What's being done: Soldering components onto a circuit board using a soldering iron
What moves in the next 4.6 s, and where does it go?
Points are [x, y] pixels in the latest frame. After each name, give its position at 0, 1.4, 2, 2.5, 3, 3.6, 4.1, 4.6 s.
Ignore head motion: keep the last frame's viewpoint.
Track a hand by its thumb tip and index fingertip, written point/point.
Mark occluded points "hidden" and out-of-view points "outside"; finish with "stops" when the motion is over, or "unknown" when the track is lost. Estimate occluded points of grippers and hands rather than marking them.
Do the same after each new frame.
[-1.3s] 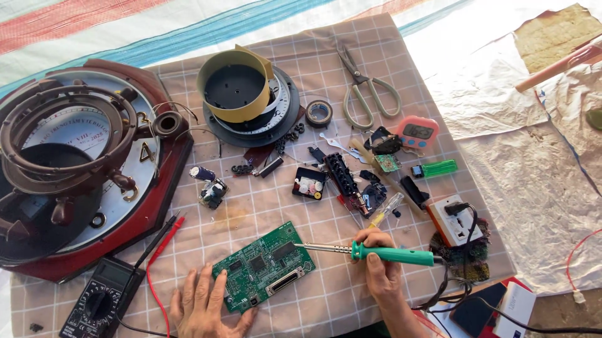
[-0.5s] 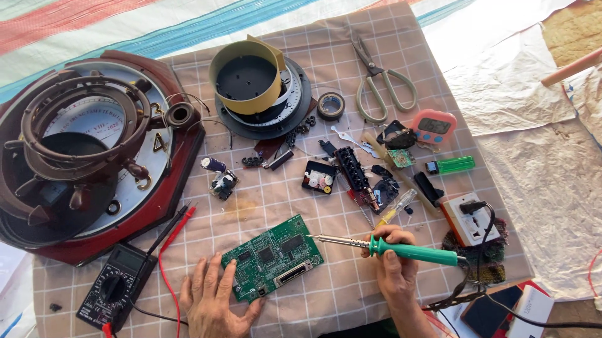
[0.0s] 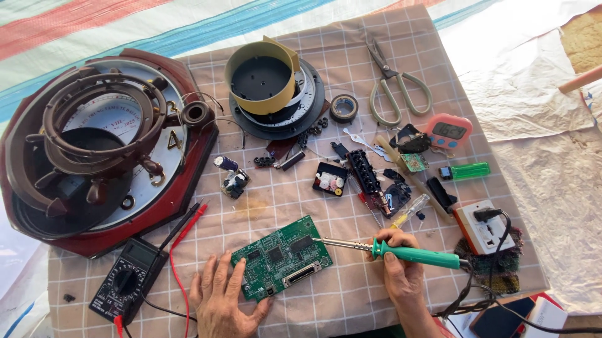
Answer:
green-handled soldering iron: [389, 252] [388, 260] [394, 265] [382, 272] [380, 274] [375, 276] stops
right hand: [386, 253]/[391, 246] [378, 265]/[383, 252] [386, 265]/[388, 257] [374, 276]/[375, 268] [378, 276]/[370, 270] [369, 279]/[370, 274] [365, 281]/[365, 274] [364, 278]/[365, 274]

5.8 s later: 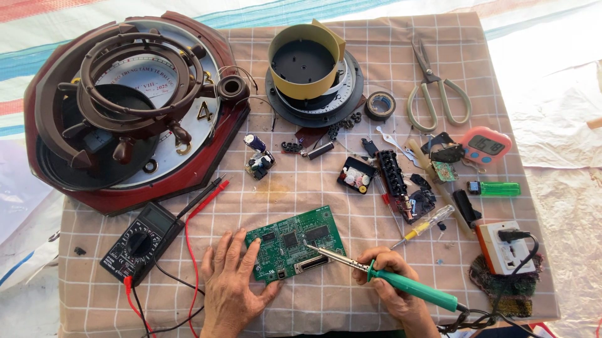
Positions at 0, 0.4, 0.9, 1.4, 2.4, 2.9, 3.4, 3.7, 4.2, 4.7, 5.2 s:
green-handled soldering iron: [382, 275] [402, 270] [401, 266] [399, 269] [396, 272] [398, 270] [400, 270] [402, 272] [419, 270] [410, 271] [408, 270]
right hand: [374, 279]/[376, 273] [398, 274]/[397, 265] [396, 267]/[396, 260] [393, 269]/[393, 265] [387, 273]/[392, 269] [388, 270]/[393, 265] [394, 272]/[396, 264] [404, 278]/[396, 270] [423, 275]/[438, 259] [414, 273]/[417, 271] [412, 269]/[415, 269]

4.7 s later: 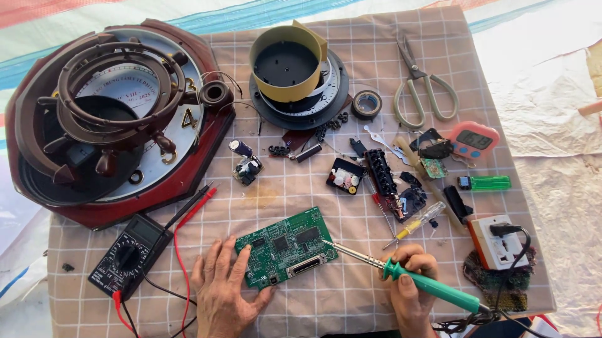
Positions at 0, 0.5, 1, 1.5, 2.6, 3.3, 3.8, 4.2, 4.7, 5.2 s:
green-handled soldering iron: [401, 272] [400, 272] [398, 274] [393, 272] [385, 274] [383, 267] [385, 257] [382, 259] [379, 247] [373, 242]
right hand: [404, 274]/[409, 272] [403, 270]/[406, 270] [397, 273]/[405, 274] [391, 272]/[399, 271] [383, 274]/[391, 275] [380, 264]/[390, 267] [384, 256]/[392, 257] [381, 259]/[386, 256] [376, 242]/[383, 244] [369, 237]/[375, 238]

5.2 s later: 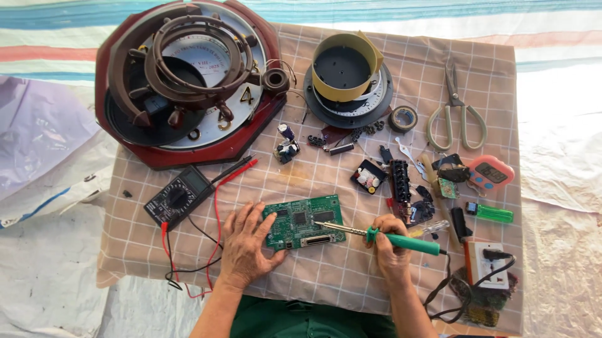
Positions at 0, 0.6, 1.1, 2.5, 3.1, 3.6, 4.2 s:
green-handled soldering iron: [379, 237] [379, 235] [380, 234] [379, 237] [366, 222] [368, 227] [368, 228]
right hand: [377, 232]/[382, 233] [379, 232]/[381, 233] [380, 231]/[382, 231] [384, 233]/[383, 233] [366, 219]/[366, 218] [368, 223]/[370, 225] [366, 225]/[368, 225]

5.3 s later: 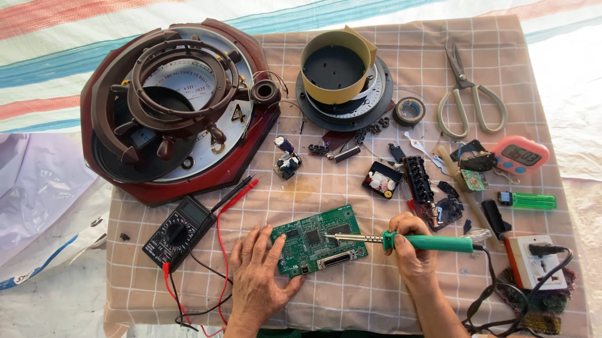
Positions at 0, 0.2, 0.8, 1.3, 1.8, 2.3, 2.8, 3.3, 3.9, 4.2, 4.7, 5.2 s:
green-handled soldering iron: [399, 241] [399, 244] [391, 248] [392, 239] [394, 235] [388, 238] [394, 246] [390, 251] [391, 250] [391, 251] [394, 250] [390, 246]
right hand: [397, 235]/[397, 237] [395, 240]/[398, 242] [386, 244]/[392, 247] [391, 236]/[393, 233] [406, 238]/[399, 228] [398, 241]/[394, 234] [405, 246]/[397, 241] [396, 253]/[392, 247] [396, 252]/[393, 249] [395, 252]/[392, 247] [402, 254]/[396, 248] [399, 246]/[395, 243]

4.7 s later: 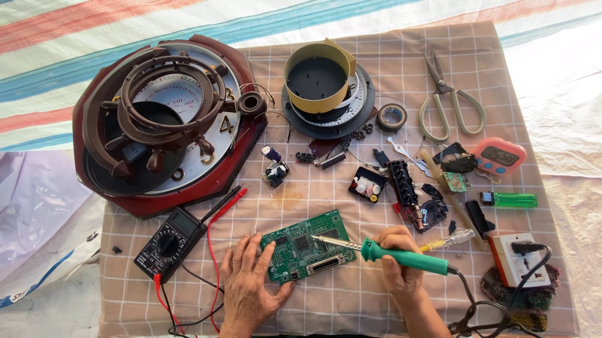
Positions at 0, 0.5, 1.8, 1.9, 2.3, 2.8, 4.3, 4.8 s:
green-handled soldering iron: [379, 253] [376, 249] [394, 260] [388, 267] [392, 257] [396, 255] [376, 262] [364, 259]
right hand: [386, 256]/[382, 250] [384, 249]/[381, 246] [394, 261]/[396, 259] [386, 270]/[389, 266] [395, 258]/[394, 253] [409, 254]/[403, 252] [380, 268]/[381, 265] [365, 260]/[366, 260]

